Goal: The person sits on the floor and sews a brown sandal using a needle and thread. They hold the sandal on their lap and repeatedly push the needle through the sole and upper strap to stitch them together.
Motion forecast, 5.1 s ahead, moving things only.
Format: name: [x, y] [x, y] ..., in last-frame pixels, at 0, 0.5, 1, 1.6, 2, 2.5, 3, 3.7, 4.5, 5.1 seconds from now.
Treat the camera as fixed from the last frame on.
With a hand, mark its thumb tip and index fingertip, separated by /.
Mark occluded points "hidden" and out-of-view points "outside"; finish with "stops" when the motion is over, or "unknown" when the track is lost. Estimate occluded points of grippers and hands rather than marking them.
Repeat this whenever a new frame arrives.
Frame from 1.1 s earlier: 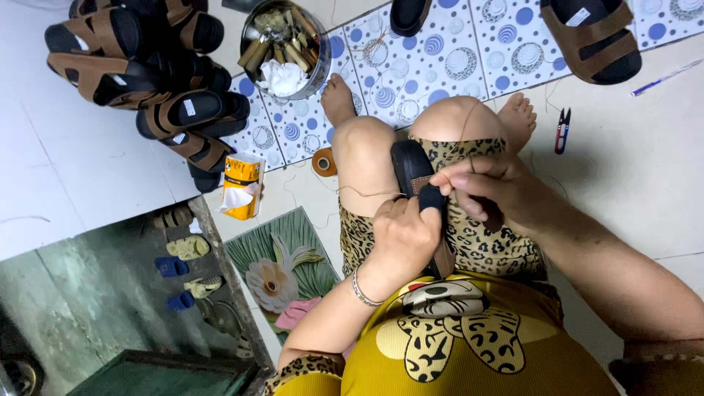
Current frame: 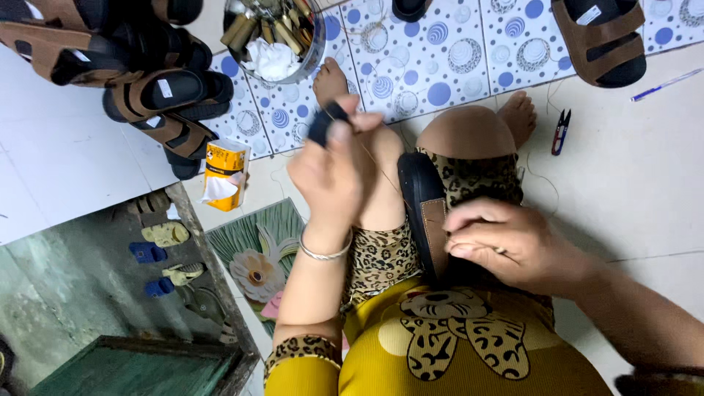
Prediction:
stitching awl needle: [484, 246] [570, 159] [472, 211] [461, 211] [454, 211] [477, 206] [452, 201] [446, 212] [512, 217] [488, 237]
brown sewing thread: [394, 189] [373, 194] [398, 217] [406, 221] [412, 224] [404, 217] [403, 215] [416, 216] [434, 222] [433, 237]
left hand: [342, 133]/[351, 110] [275, 152]/[265, 153] [421, 241]/[401, 165] [426, 231]/[401, 167] [395, 233]/[399, 231] [370, 223]/[366, 207] [429, 237]/[408, 169] [413, 225]/[416, 216] [442, 269]/[444, 288] [459, 282]/[437, 292]
right hand: [460, 254]/[450, 251] [538, 175]/[543, 138] [478, 229]/[438, 214] [443, 216]/[447, 211] [455, 227]/[443, 197] [507, 220]/[457, 193] [491, 219]/[445, 207] [464, 224]/[447, 203] [482, 224]/[471, 218] [452, 244]/[452, 245]

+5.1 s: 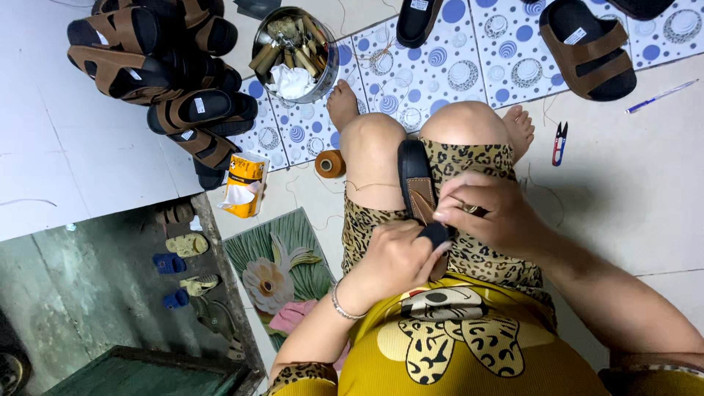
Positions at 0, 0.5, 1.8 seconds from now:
stitching awl needle: [472, 209] [481, 212] [462, 187]
left hand: [445, 247]/[427, 261] [432, 276]/[413, 283] [406, 255]/[402, 260]

